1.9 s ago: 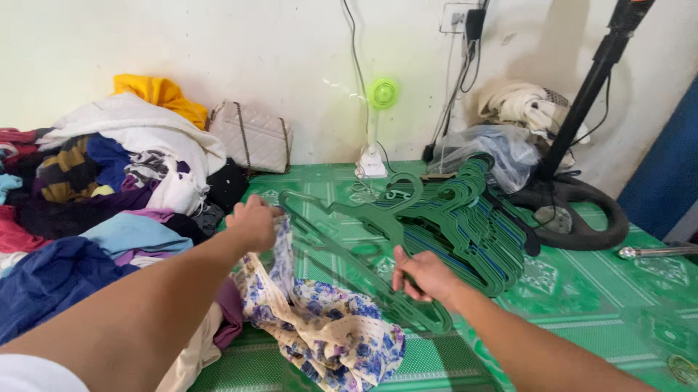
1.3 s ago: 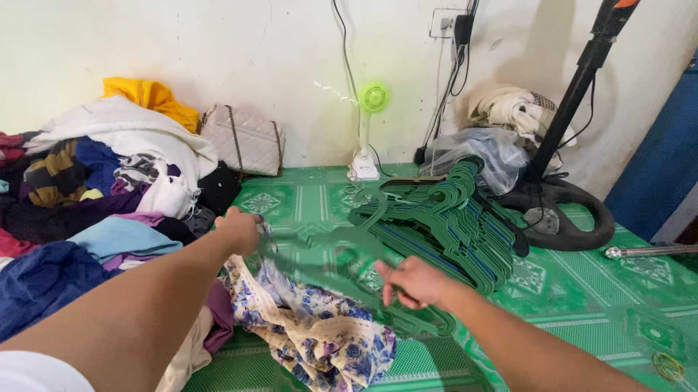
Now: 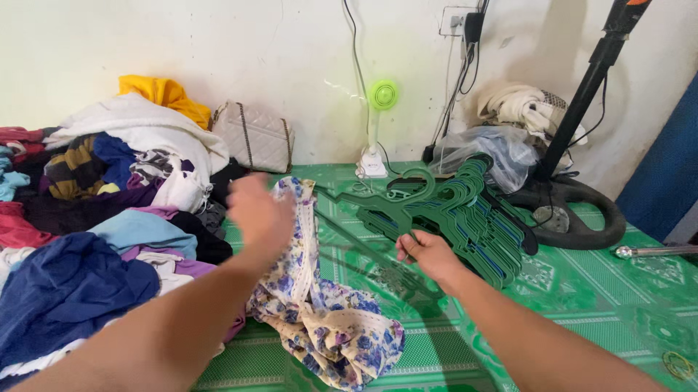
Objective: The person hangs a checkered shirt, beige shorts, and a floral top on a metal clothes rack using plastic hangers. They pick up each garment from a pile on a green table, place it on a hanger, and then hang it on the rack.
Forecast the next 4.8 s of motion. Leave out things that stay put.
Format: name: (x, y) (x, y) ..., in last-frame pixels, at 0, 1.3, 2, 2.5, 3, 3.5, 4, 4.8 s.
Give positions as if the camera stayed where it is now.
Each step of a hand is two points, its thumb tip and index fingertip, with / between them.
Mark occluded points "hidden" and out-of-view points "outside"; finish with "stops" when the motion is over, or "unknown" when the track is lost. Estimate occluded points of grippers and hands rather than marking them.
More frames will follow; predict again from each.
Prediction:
floral top with lace trim: (316, 305) (318, 306) (316, 300) (314, 302) (312, 303) (311, 299) (317, 298) (346, 291)
green plastic hanger: (380, 211) (366, 220) (379, 207) (376, 208) (370, 206) (362, 155) (305, 135) (314, 177)
left hand: (290, 196)/(261, 182) (306, 190)/(295, 190) (268, 186)/(239, 190) (261, 166)/(248, 160) (322, 195)/(317, 192) (311, 166)/(306, 166) (254, 160)/(249, 163) (264, 198)/(261, 196)
right hand: (403, 237)/(399, 250) (387, 245)/(383, 257) (399, 231)/(395, 244) (397, 233)/(393, 248) (391, 229)/(388, 244) (333, 297)/(335, 299) (380, 262)/(387, 286) (437, 248)/(419, 230)

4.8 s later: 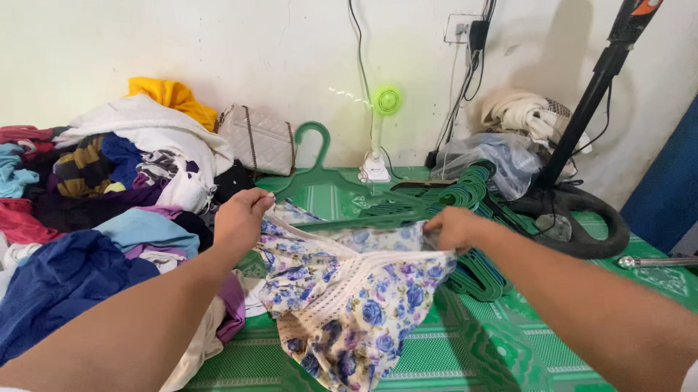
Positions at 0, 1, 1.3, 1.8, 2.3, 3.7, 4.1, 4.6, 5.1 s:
floral top with lace trim: (349, 292) (348, 300) (355, 308) (383, 316) (412, 347) outside outside outside outside
green plastic hanger: (318, 180) (352, 182) (369, 196) (391, 201) (428, 224) outside outside outside outside
left hand: (270, 199)/(267, 197) (299, 196)/(295, 196) (320, 203)/(316, 202) (346, 218)/(330, 207) (377, 374)/(370, 341) outside outside outside outside
right hand: (441, 251)/(423, 233) (408, 204)/(407, 196) (404, 210)/(407, 212) (430, 219)/(427, 213) (480, 245)/(475, 233) outside outside outside outside

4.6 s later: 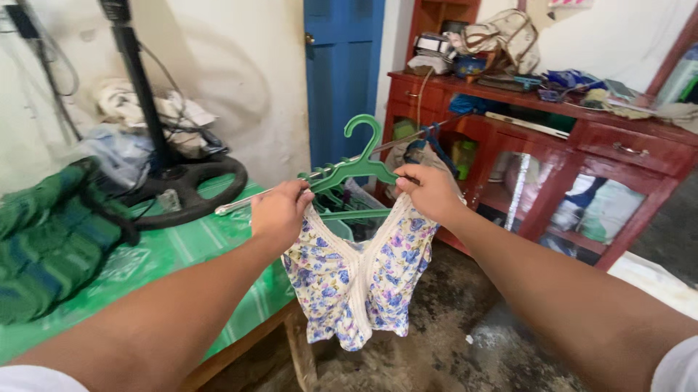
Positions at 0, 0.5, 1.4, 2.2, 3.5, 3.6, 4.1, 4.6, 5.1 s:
floral top with lace trim: (358, 272) (375, 229) (426, 187) (424, 191) (420, 188) (416, 187) (415, 182) (416, 181) (411, 184)
green plastic hanger: (360, 170) (385, 138) (430, 129) (425, 126) (420, 121) (412, 116) (406, 109) (411, 113) (411, 114)
left hand: (310, 195)/(305, 187) (344, 155)/(338, 149) (398, 141)/(392, 141) (390, 138)/(385, 138) (385, 130)/(380, 130) (380, 128)/(376, 127) (371, 124)/(371, 122) (375, 126)/(374, 126) (378, 123)/(376, 124)
right hand: (399, 182)/(394, 179) (417, 149)/(414, 146) (458, 141)/(451, 131) (453, 142)/(449, 140) (456, 145)/(448, 129) (458, 143)/(452, 135) (465, 126)/(457, 121) (451, 120)/(448, 119) (442, 132)/(437, 130)

